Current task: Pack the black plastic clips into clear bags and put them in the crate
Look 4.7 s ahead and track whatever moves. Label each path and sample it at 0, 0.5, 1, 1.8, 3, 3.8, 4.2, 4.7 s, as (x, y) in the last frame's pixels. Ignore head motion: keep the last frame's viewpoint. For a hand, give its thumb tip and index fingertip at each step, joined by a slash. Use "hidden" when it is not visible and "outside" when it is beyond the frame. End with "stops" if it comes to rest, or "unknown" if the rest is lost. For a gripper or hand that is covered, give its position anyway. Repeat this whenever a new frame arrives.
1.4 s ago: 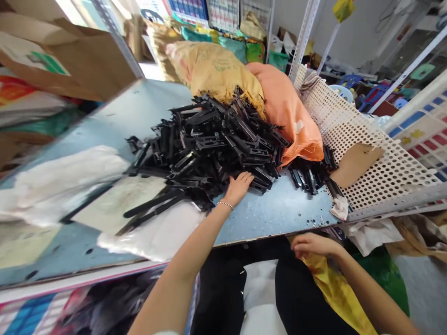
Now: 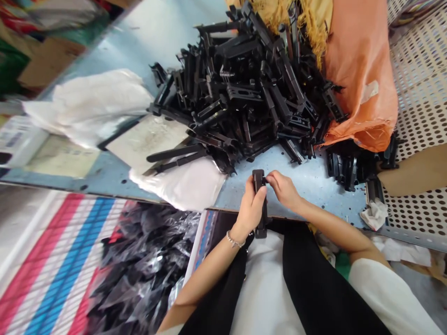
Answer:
black plastic clip: (259, 200) (280, 195) (288, 196) (295, 194) (250, 204) (248, 206) (272, 197) (273, 205)
black plastic clip: (292, 151) (292, 151) (290, 167) hidden (271, 184) (271, 184) (284, 190) (286, 198)
black plastic clip: hidden hidden hidden hidden hidden hidden (268, 158) (255, 159)
right hand: (268, 177)/(268, 185) (279, 199)/(282, 204) (301, 173)/(300, 178) (294, 187)/(292, 184) (261, 217)/(263, 228) (259, 221)/(261, 223) (290, 196)/(283, 185) (263, 169)/(264, 159)

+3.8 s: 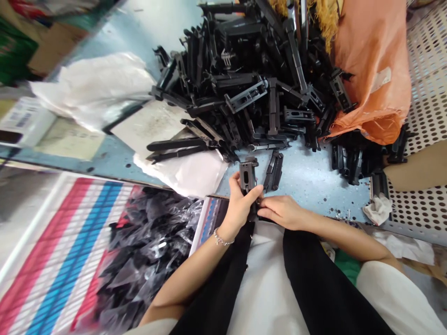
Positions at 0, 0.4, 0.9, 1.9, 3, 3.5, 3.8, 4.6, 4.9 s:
black plastic clip: (249, 184) (274, 181) (274, 184) (274, 184) hidden hidden hidden hidden hidden
black plastic clip: (274, 171) (286, 180) (288, 188) (288, 188) hidden hidden hidden hidden hidden
black plastic clip: hidden (270, 148) (258, 147) (250, 179) (260, 176) hidden hidden hidden hidden
black plastic clip: hidden hidden hidden hidden (280, 182) (260, 183) (251, 179) (256, 183) (252, 184)
left hand: (257, 183)/(244, 174) (271, 177)/(267, 164) (263, 167)/(259, 155) (254, 173)/(241, 161) (285, 180)/(282, 181) (261, 172)/(270, 176) (254, 180)/(260, 177) (256, 173)/(262, 180) unknown
right hand: (259, 208)/(261, 211) (292, 186)/(285, 175) (265, 158)/(266, 148) (261, 196)/(262, 200) (291, 154)/(290, 161) (261, 216)/(267, 204) (266, 216)/(274, 213) (259, 221)/(267, 211) (260, 201)/(264, 222)

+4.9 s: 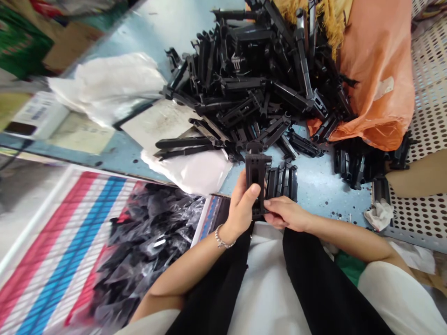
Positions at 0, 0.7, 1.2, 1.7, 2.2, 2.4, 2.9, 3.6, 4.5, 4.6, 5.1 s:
black plastic clip: (256, 184) (243, 185) (256, 185) hidden hidden hidden hidden hidden hidden hidden hidden
black plastic clip: hidden hidden (304, 137) (284, 183) (263, 187) (264, 191) (252, 185) (251, 171) (251, 171) (252, 171) (253, 188)
bunch of long black plastic strips: (184, 148) (184, 148) (184, 148) (184, 148) (184, 148) (184, 148) (184, 148) (175, 143) hidden hidden hidden
right hand: (264, 202)/(267, 222) (286, 151)/(289, 147) (309, 134)/(308, 134) (299, 176)/(296, 177) (268, 214)/(272, 205) (262, 224)/(266, 217) (299, 187)/(291, 173) (279, 135)/(263, 129) (327, 64)/(338, 46) (331, 66)/(341, 53) (279, 176)/(269, 150)

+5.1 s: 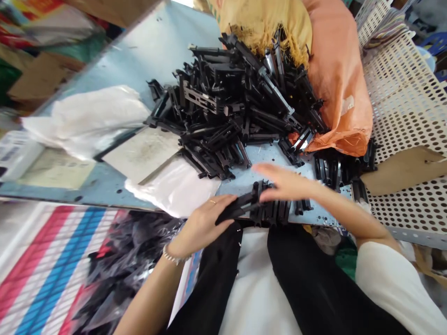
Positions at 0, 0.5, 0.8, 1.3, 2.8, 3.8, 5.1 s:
black plastic clip: (239, 206) (256, 201) (259, 199) hidden hidden hidden hidden
black plastic clip: hidden (319, 178) (309, 186) (244, 188) (183, 209) hidden hidden
black plastic clip: hidden hidden hidden hidden (243, 206) (218, 201) (188, 213)
clear plastic bag: hidden hidden hidden (185, 192) (185, 210) hidden hidden
clear plastic bag: hidden hidden hidden hidden hidden (189, 196) (198, 206)
left hand: (230, 217)/(237, 196) (263, 234)/(266, 205) (271, 230)/(272, 206) (191, 196)/(193, 203) (197, 252)/(206, 230) (191, 195)/(187, 195) (208, 247)/(213, 227)
right hand: (261, 192)/(250, 169) (316, 192)/(316, 186) (312, 198)/(310, 196) (254, 204)/(245, 204) (194, 255)/(192, 239) (227, 214)/(228, 217) (209, 230)/(205, 226)

